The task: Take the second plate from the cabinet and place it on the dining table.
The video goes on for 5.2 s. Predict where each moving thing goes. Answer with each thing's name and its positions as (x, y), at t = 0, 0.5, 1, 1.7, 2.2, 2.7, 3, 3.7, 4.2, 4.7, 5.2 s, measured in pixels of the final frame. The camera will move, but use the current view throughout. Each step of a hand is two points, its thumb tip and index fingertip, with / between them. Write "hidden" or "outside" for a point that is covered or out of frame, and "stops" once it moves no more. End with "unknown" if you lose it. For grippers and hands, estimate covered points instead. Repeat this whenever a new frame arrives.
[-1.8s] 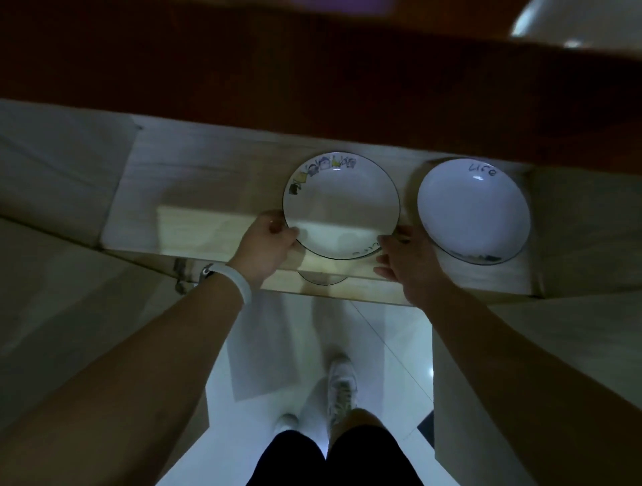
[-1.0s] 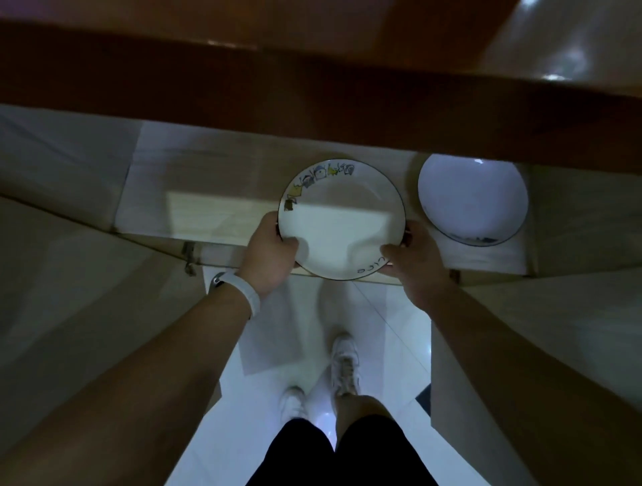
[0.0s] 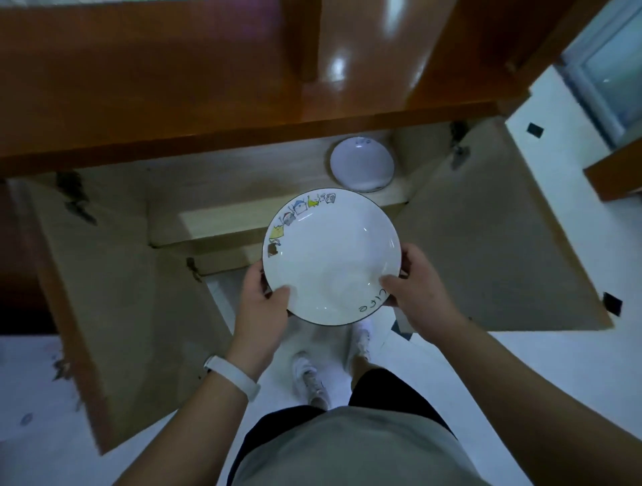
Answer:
white plate with cartoon cats: (332, 257) (506, 283) outside hidden hidden hidden hidden hidden hidden hidden hidden
left hand: (288, 289)/(283, 259) (423, 288)/(444, 255) outside outside unknown
right hand: (386, 280)/(382, 253) (562, 343)/(579, 299) outside unknown

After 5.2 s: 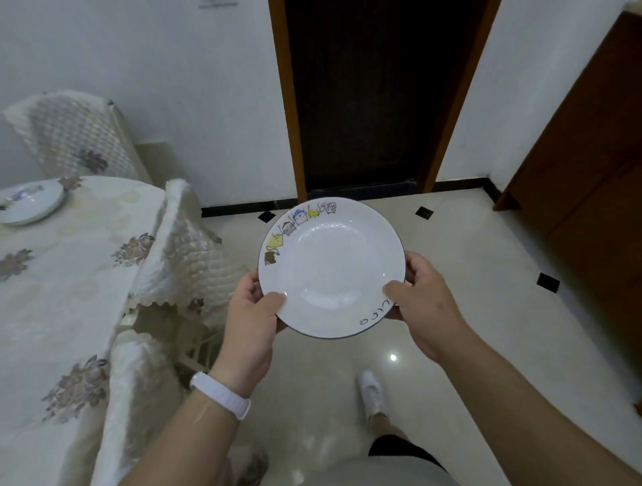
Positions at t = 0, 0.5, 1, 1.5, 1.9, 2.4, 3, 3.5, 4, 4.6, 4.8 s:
white plate with cartoon cats: (332, 268) (364, 163) (314, 146) (212, 123) (135, 144) (80, 176) (59, 206) (74, 239) (83, 251) stops
left hand: (281, 297)/(279, 267) (325, 185)/(323, 162) (283, 169)/(278, 149) (188, 148)/(177, 128) (115, 168)/(100, 155) (72, 203)/(50, 194) (65, 227)/(37, 225) (82, 259)/(58, 262) (92, 271)/(67, 269) (82, 257)/(71, 264) (85, 232)/(67, 246)
right hand: (389, 289)/(380, 260) (405, 183)/(399, 159) (353, 158)/(344, 139) (251, 130)/(238, 109) (178, 142)/(160, 128) (119, 164)/(98, 159) (91, 192)/(65, 191) (103, 221)/(81, 223) (107, 231)/(92, 238) (91, 211)/(85, 217) (86, 200)/(77, 208)

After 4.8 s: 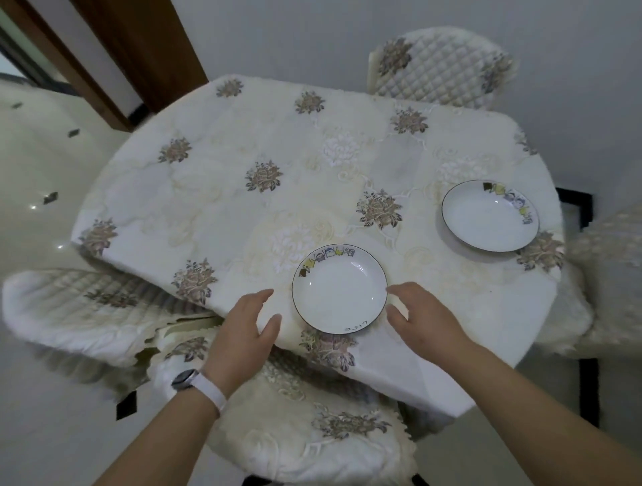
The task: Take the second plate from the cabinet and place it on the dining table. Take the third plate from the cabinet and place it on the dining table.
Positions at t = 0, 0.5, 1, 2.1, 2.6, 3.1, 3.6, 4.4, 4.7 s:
left hand: (277, 315)/(272, 292) (184, 384)/(185, 354) outside outside outside outside outside outside outside
right hand: (389, 307)/(387, 290) (259, 359)/(263, 334) outside outside outside outside outside outside outside

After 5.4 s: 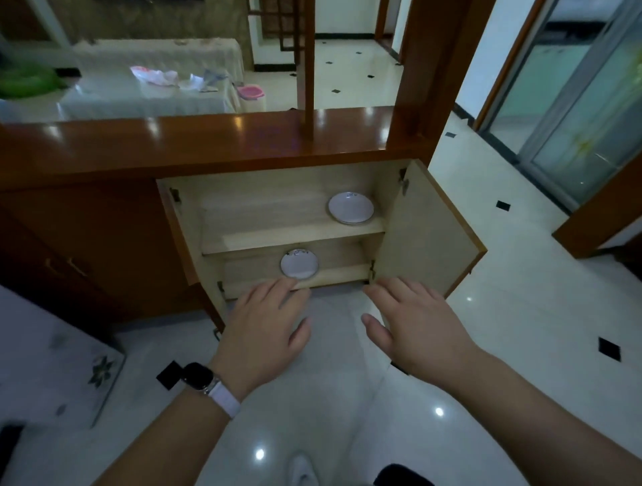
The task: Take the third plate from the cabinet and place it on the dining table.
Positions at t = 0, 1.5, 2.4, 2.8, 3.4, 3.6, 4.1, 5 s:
white plate with cartoon cats: (351, 207) (351, 207) (351, 207) (351, 208) (351, 212) (351, 215) (363, 220) (416, 175)
left hand: (305, 319)/(299, 297) (342, 204)/(338, 203) (333, 222)/(330, 222) (334, 212)/(335, 211) (332, 216)/(334, 210) (332, 218)/(330, 210) (341, 222)/(343, 207) (385, 170)/(391, 154)
right hand: (368, 317)/(373, 300) (372, 202)/(375, 204) (361, 224)/(364, 222) (363, 217)/(362, 214) (365, 221)/(365, 218) (365, 225)/(367, 220) (380, 234)/(382, 221) (440, 192)/(446, 178)

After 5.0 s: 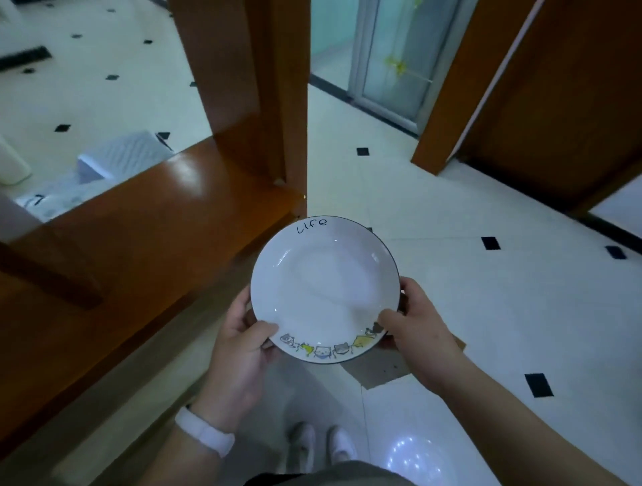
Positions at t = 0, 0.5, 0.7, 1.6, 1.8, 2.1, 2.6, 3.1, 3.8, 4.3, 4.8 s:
white plate with cartoon cats: (325, 290) (493, 281) (603, 327) hidden hidden hidden outside outside hidden outside outside
left hand: (281, 330)/(270, 281) (414, 292)/(429, 245) (488, 315)/(522, 271) outside unknown
right hand: (382, 317)/(376, 287) (529, 349)/(537, 314) (622, 411)/outside unknown

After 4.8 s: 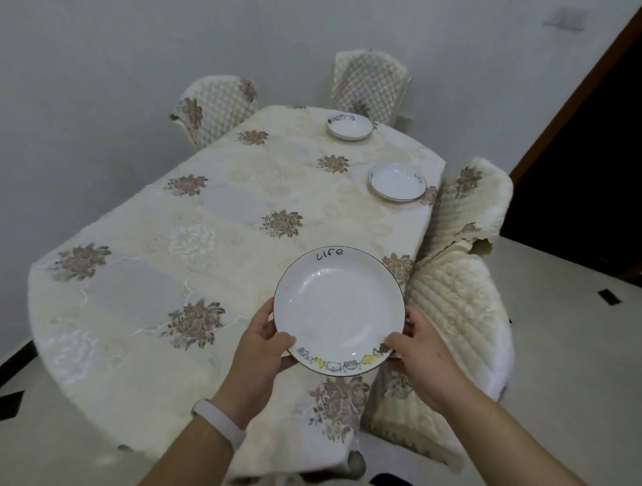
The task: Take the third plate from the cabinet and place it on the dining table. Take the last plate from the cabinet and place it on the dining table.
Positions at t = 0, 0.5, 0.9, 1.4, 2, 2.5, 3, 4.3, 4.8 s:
white plate with cartoon cats: (339, 311) (342, 290) (336, 299) (336, 305) (336, 307) (336, 307) (336, 307) hidden hidden
left hand: (293, 341)/(292, 295) (300, 314)/(306, 276) (301, 321)/(305, 288) (301, 328)/(304, 297) (287, 322)/(285, 303) (287, 355)/(282, 327) (308, 428)/(280, 398) unknown
right hand: (386, 342)/(378, 314) (378, 320)/(377, 294) (369, 324)/(368, 304) (368, 330)/(365, 310) (382, 318)/(386, 308) (362, 341)/(364, 320) (366, 372)/(354, 348) unknown

